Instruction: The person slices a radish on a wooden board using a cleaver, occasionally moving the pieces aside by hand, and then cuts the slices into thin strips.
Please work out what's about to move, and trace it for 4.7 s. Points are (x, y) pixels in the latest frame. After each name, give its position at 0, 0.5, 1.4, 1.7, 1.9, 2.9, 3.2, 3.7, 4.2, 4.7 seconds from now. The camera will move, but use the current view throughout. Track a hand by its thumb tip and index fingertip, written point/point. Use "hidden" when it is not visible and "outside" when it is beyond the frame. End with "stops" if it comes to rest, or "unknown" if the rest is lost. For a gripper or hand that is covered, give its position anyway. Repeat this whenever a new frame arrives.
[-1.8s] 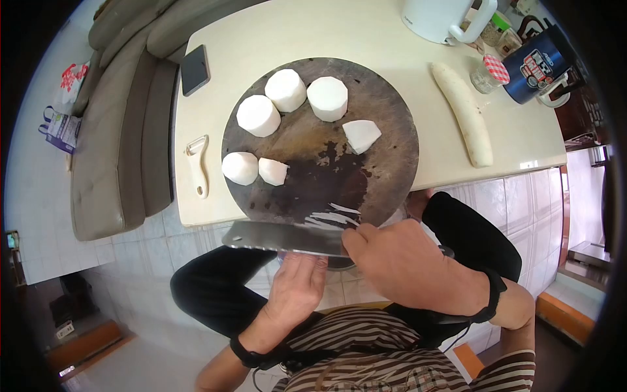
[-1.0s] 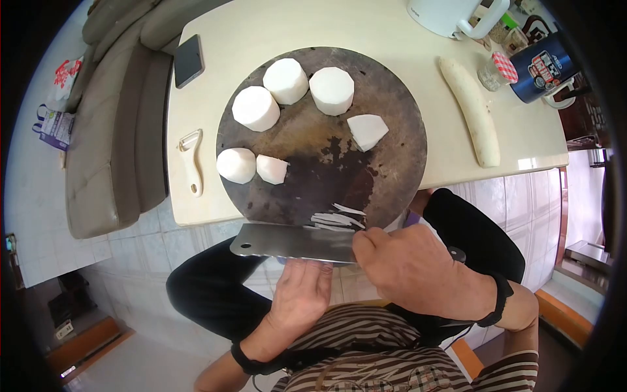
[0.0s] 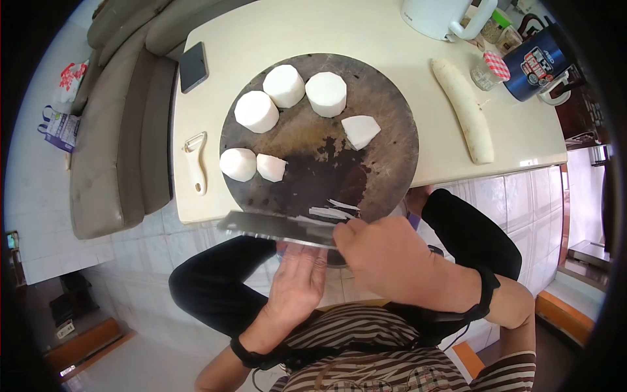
steel cleaver with black handle: (296, 231) (297, 238) (302, 213) (308, 215) (309, 223) (295, 227) (302, 229) (295, 234) (303, 230) (294, 213)
left hand: (323, 261)/(321, 246) (322, 264)/(322, 248) (324, 255)/(322, 229) (322, 256)/(315, 228) (320, 252)/(311, 231) (314, 252)/(312, 236) (311, 252)/(310, 237) (311, 255)/(313, 241) (310, 251)/(311, 238) (310, 253)/(313, 231)
right hand: (356, 257)/(354, 244) (362, 261)/(354, 247) (364, 243)/(363, 228) (374, 243)/(374, 232) (376, 251)/(376, 239) (356, 253)/(352, 240) (370, 255)/(369, 243) (356, 265)/(352, 254) (367, 260)/(367, 244) (352, 241)/(352, 231)

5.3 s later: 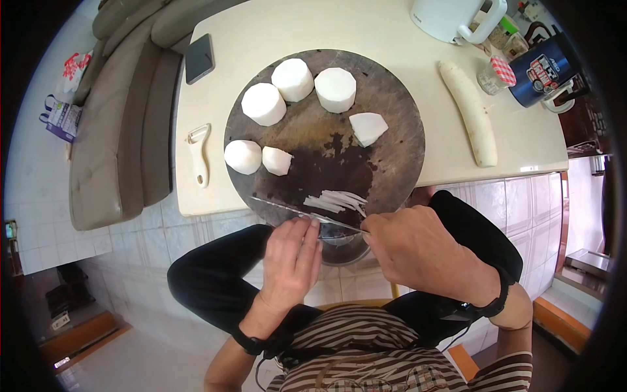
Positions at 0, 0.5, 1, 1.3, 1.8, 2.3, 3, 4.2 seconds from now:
steel cleaver with black handle: (318, 217) (321, 219) (302, 215) (302, 212) (320, 217) (311, 221) (313, 214) (330, 213)
right hand: (378, 243)/(381, 238) (383, 242)/(386, 238) (361, 244)/(363, 236) (365, 241)/(367, 233) (380, 237)/(382, 234) (373, 245)/(375, 239) (373, 240)/(375, 235) (383, 262)/(382, 241)

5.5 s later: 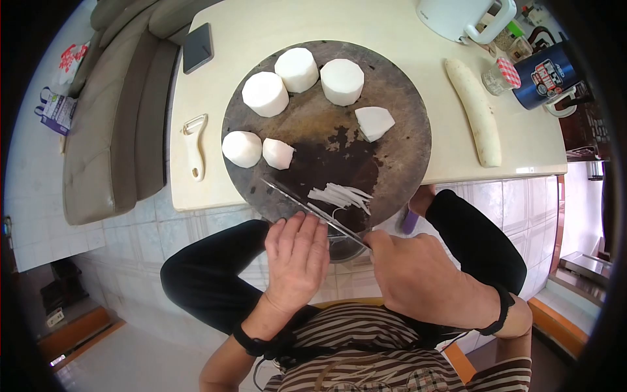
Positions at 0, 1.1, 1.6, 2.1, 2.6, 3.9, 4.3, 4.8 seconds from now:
steel cleaver with black handle: (325, 217) (345, 165) (350, 171) (419, 135) (456, 132) (460, 148) (462, 151) (458, 158)
bunch of thin radish strips: (340, 197) (340, 197) (340, 197) (340, 197) (337, 188) (343, 226) stops
left hand: (321, 245)/(321, 224) (302, 223)/(295, 198) (305, 185)/(330, 174) (329, 211)/(343, 183) (331, 208)/(349, 187) (357, 269)/(371, 254) (354, 225)/(365, 204) (363, 250)/(375, 241)
right hand: (383, 273)/(383, 255) (390, 221)/(393, 225) (382, 218)/(382, 227) (435, 183)/(430, 195) (465, 181)/(459, 196) (469, 202)/(461, 214) (471, 203)/(463, 215) (465, 210)/(460, 224)

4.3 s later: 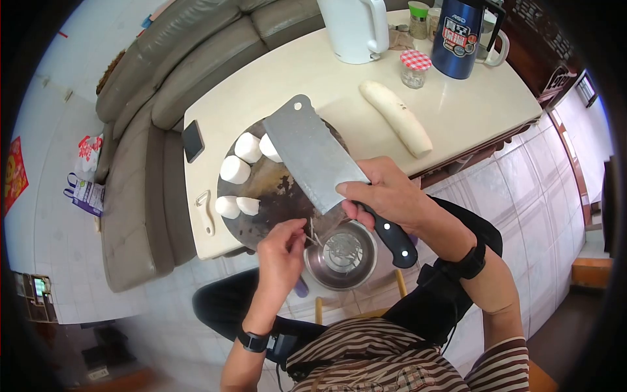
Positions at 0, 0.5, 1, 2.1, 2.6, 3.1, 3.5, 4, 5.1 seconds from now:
steel cleaver with black handle: (316, 161) (315, 167) (320, 167) (331, 145) (351, 129) (326, 141) (315, 147) (284, 215) (286, 237)
flat wedge of white radish: (299, 166) (299, 166) (299, 166) (299, 166) (308, 162) (293, 198) (296, 194) (283, 186) (283, 186)
thin radish slice: hidden hidden hidden hidden hidden hidden hidden (261, 237) (277, 226)
left hand: (302, 238)/(304, 221) (318, 256)/(323, 247) (316, 266)/(325, 257) (323, 259)/(326, 251) (310, 178)/(309, 152) (294, 203)/(285, 197) (288, 198)/(285, 194) (253, 254)/(252, 242) (284, 259)/(284, 245)
right hand: (343, 191)/(347, 201) (341, 197)/(347, 209) (343, 198)/(350, 212) (352, 180)/(358, 195) (365, 162)/(369, 174) (348, 177)/(353, 189) (337, 183)/(342, 196) (334, 231)/(338, 225) (340, 252)/(322, 228)

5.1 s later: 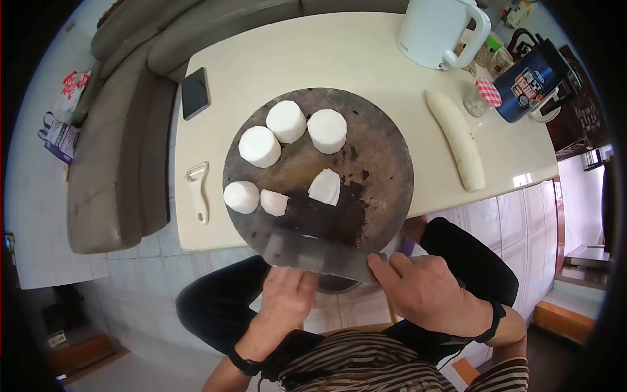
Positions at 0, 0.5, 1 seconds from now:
steel cleaver with black handle: (328, 259) (313, 254) (311, 256)
right hand: (394, 288)/(381, 259) (380, 283)/(373, 259) (378, 284)/(369, 261)

